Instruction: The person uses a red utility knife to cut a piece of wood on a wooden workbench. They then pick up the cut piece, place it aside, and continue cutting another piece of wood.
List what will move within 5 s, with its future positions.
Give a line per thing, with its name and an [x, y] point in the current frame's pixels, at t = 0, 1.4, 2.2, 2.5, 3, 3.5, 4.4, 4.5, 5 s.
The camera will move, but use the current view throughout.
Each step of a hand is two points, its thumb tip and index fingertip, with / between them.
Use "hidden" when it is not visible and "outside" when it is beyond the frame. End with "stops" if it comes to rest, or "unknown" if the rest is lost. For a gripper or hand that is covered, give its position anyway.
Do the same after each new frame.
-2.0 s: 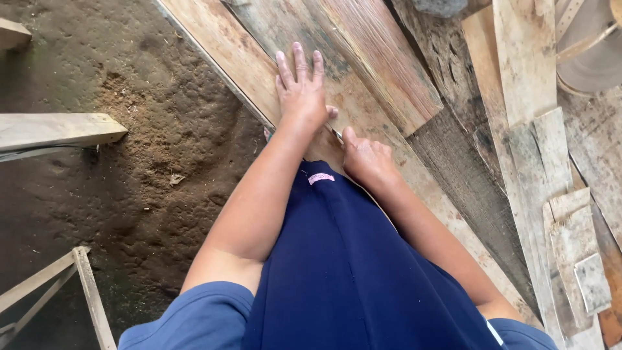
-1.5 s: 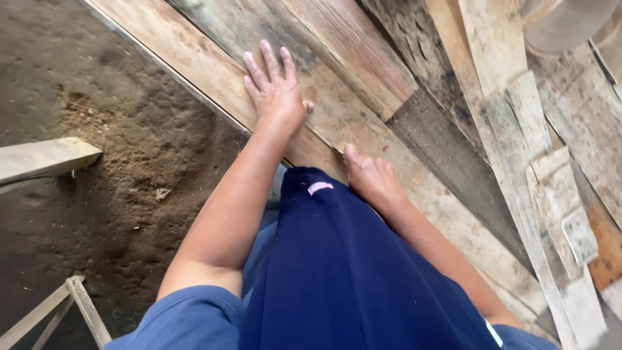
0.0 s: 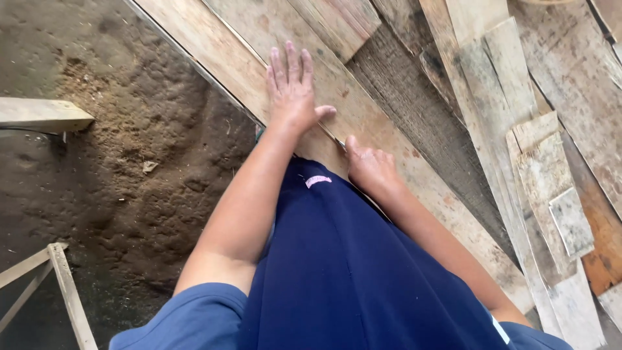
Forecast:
red utility knife: [341, 145] [373, 177] [399, 202] [403, 207] [420, 223] [432, 236] [454, 248] [444, 243] [429, 234]
left hand: [334, 111]/[303, 49] [381, 155]/[357, 106] [393, 158]/[364, 106] [405, 168]/[377, 127] [409, 172]/[381, 127] [412, 171]/[382, 128] [411, 175]/[386, 127] [405, 171]/[385, 127] [398, 172]/[381, 124]
right hand: [362, 164]/[355, 154] [385, 189]/[381, 184] [414, 217]/[410, 205] [413, 219]/[416, 217] [434, 236]/[431, 233] [445, 250]/[443, 247] [449, 251]/[453, 253] [431, 250]/[443, 235] [432, 237]/[434, 241]

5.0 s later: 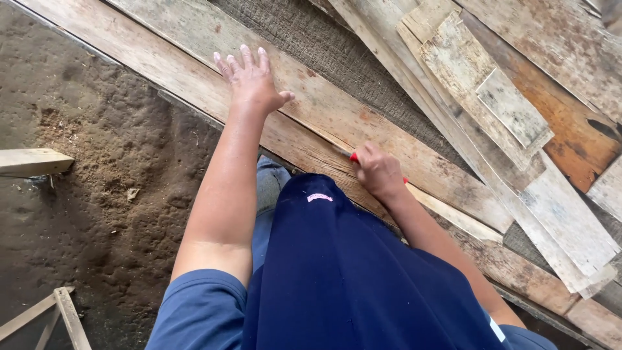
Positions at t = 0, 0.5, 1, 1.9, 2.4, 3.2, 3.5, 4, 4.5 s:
red utility knife: [356, 157] [374, 160] [381, 176] [373, 167] [378, 172] [397, 184] [415, 194] [439, 208] [444, 212]
left hand: [295, 94]/[261, 48] [342, 148]/[341, 143] [360, 157]/[362, 120] [353, 162]/[357, 120] [368, 146]/[356, 115] [394, 147]/[358, 120] [395, 147]/[360, 120] [396, 147]/[360, 121] [438, 173]/[406, 150]
right hand: [360, 160]/[362, 164] [366, 164]/[367, 158] [380, 183]/[381, 179] [375, 173]/[379, 173] [395, 182]/[391, 179] [410, 190]/[411, 188] [432, 200]/[428, 200] [453, 220]/[448, 211] [461, 222]/[454, 213]

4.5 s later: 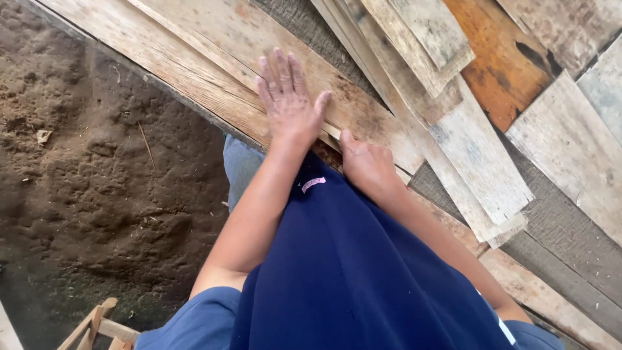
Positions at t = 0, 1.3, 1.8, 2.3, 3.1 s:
red utility knife: [339, 144] [423, 205] [438, 214] [460, 222] [356, 144]
left hand: [329, 92]/[286, 56] [335, 91]/[293, 54] [334, 90]/[292, 54] [331, 89]/[291, 53] [283, 86]/[292, 63]
right hand: [357, 156]/[350, 145] [412, 196]/[404, 187] [422, 200]/[416, 199] [438, 208]/[431, 208] [357, 154]/[352, 144]

